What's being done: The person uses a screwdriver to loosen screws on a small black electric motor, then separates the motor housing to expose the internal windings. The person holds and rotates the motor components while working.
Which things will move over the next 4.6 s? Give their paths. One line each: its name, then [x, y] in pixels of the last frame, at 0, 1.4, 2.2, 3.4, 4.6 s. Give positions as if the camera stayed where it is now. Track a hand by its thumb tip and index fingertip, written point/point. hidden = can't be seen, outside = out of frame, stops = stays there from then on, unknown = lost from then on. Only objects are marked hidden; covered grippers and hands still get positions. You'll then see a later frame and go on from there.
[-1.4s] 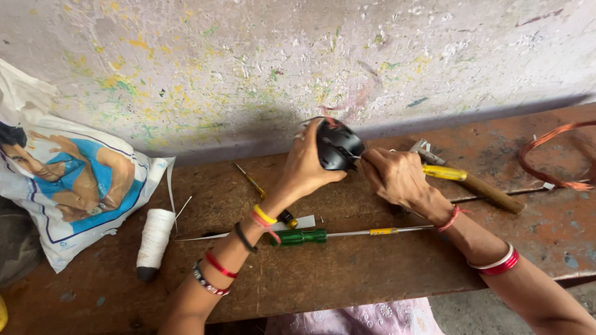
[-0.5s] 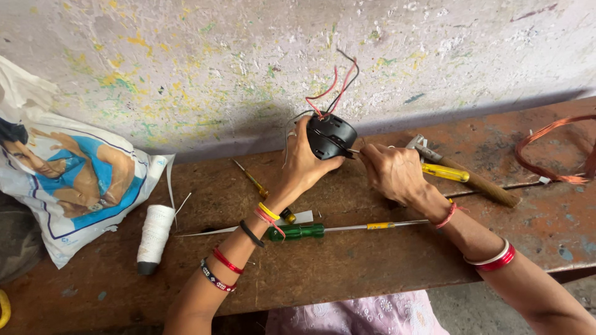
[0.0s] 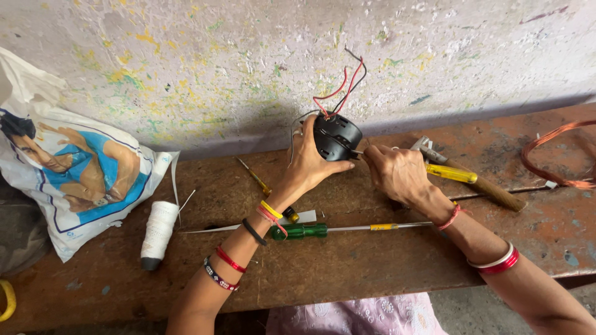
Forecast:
large yellow-handled screwdriver: [433, 169] [426, 136] [441, 166] [428, 141] [445, 161]
left hand: [349, 166]/[315, 114] [341, 167]/[319, 112] [343, 164]/[320, 110] [341, 166]/[322, 110] [338, 169]/[309, 136]
right hand: [366, 160]/[371, 158] [362, 153]/[368, 154] [377, 158]/[378, 155] [369, 154]/[372, 154] [385, 152]/[387, 153]

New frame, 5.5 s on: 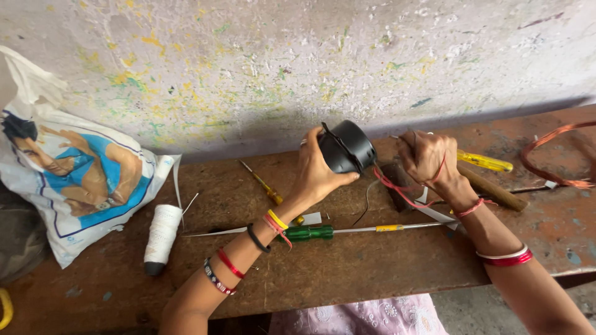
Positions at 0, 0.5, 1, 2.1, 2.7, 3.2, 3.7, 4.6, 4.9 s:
large yellow-handled screwdriver: [462, 156] [481, 162] [486, 163] [444, 170] [441, 167] [439, 164] [438, 144] [456, 149] [473, 164]
left hand: [354, 176]/[321, 131] [349, 187]/[334, 137] [351, 166]/[319, 136] [353, 169]/[320, 139] [353, 169]/[319, 139] [359, 170]/[319, 131] [355, 168]/[321, 133] [353, 172]/[320, 134] [351, 172]/[325, 143]
right hand: [403, 141]/[406, 145] [426, 125]/[426, 130] [435, 136]/[423, 140] [380, 159]/[383, 161] [379, 160]/[382, 161] [376, 161]/[378, 160] [374, 153]/[380, 156] [389, 148]/[389, 147] [421, 127]/[417, 128]

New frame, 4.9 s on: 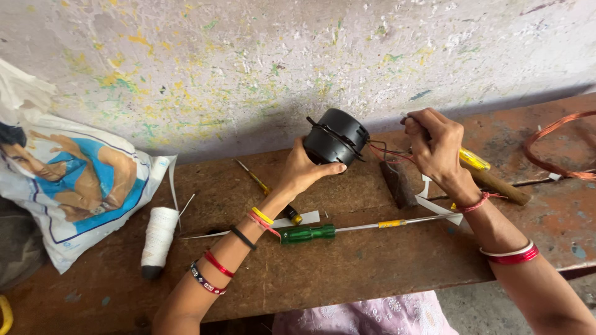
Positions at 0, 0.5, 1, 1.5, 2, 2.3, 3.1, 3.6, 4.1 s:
small black electric motor with wires: [336, 139] [342, 145] [313, 133] [341, 142] [347, 144] [317, 137] [333, 145] [325, 139] [321, 138]
large yellow-handled screwdriver: [464, 155] [471, 151] [458, 154] [446, 154] [448, 154] [444, 156] [435, 162] [427, 153] [416, 141]
left hand: [342, 168]/[315, 140] [355, 176]/[316, 140] [333, 158]/[289, 136] [353, 172]/[319, 139] [357, 179]/[324, 138] [338, 165]/[295, 136] [346, 172]/[307, 138] [339, 166]/[301, 135] [343, 165]/[301, 135]
right hand: [411, 119]/[406, 120] [409, 126]/[410, 128] [395, 134]/[398, 137] [384, 145]/[384, 142] [386, 143]/[388, 143] [384, 145]/[387, 147] [365, 156]/[366, 153] [359, 147]/[356, 145] [352, 144]/[352, 143]

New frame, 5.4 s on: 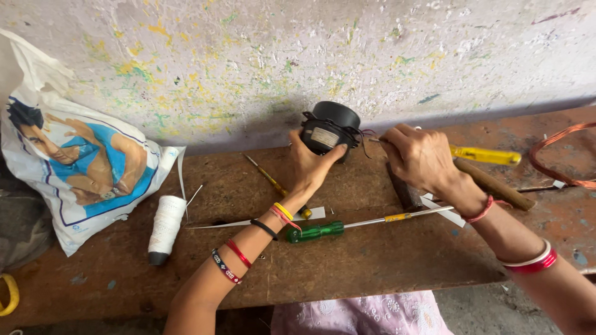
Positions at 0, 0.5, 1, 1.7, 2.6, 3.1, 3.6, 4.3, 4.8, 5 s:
small black electric motor with wires: [331, 128] [333, 128] [333, 129] [329, 130] [332, 132] [331, 131] [316, 132] [347, 146] [347, 145] [340, 141]
large yellow-handled screwdriver: [457, 152] [430, 153] [428, 155] [423, 139] [511, 138] [456, 145] [454, 146] stops
left hand: [345, 148]/[309, 130] [345, 149]/[309, 129] [354, 159]/[309, 124] [344, 157]/[308, 131] [343, 153]/[309, 127] [346, 160]/[309, 133] [335, 160]/[294, 132] [357, 177]/[323, 133] [358, 176]/[324, 134] [357, 169]/[320, 135]
right hand: [385, 145]/[389, 143] [368, 147]/[371, 143] [364, 149]/[369, 146] [368, 148]/[360, 138] [453, 93]/[456, 107] [392, 130]/[398, 133] stops

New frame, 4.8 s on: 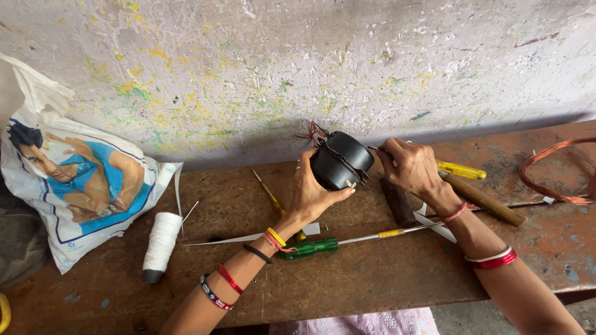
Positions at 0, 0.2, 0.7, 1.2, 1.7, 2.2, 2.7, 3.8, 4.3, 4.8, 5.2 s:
small black electric motor with wires: [342, 161] [335, 157] [332, 152] [333, 151] [331, 152] [333, 154] [333, 153] [329, 148] stops
large yellow-handled screwdriver: [442, 166] [445, 166] [433, 166] [426, 172] [422, 152] [421, 135] [434, 165] [422, 174] [419, 160] [416, 156] [418, 171]
left hand: [352, 191]/[319, 150] [352, 184]/[315, 151] [346, 172]/[308, 148] [348, 178]/[309, 148] [350, 178]/[310, 150] [350, 180]/[314, 153] [347, 178]/[310, 149] [350, 176]/[306, 143] [340, 179]/[308, 141] [339, 182]/[310, 143] [339, 176]/[306, 140]
right hand: [381, 150]/[386, 151] [383, 148]/[388, 149] [367, 159]/[366, 155] [360, 160]/[360, 158] [356, 160]/[357, 157] [360, 160]/[363, 157] [367, 161]/[368, 159] [361, 164]/[367, 163] [362, 170]/[360, 164] stops

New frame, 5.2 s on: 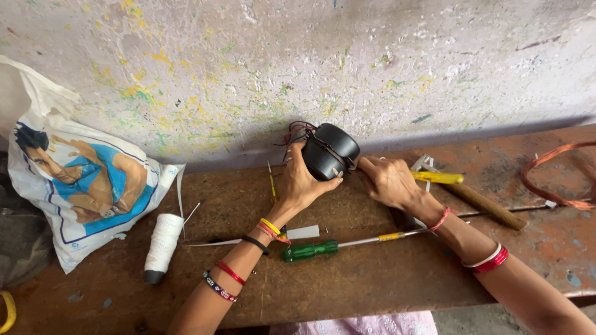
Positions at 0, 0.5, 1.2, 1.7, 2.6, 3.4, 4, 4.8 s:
small black electric motor with wires: [331, 152] [329, 151] [329, 152] [330, 152] [313, 147] [316, 148] stops
large yellow-handled screwdriver: [418, 175] [446, 183] [429, 180] [431, 179] [426, 178] [422, 180] [422, 183] [425, 177]
left hand: [339, 179]/[308, 143] [340, 180]/[306, 144] [345, 183]/[306, 142] [340, 182]/[305, 142] [324, 167]/[289, 152] [324, 162]/[293, 149] [333, 171]/[297, 151] [337, 174]/[299, 151]
right hand: [361, 174]/[361, 167] [409, 142]/[402, 147] [378, 157]/[377, 156] [386, 158]/[382, 160] [365, 168]/[365, 161] [363, 166]/[363, 164] stops

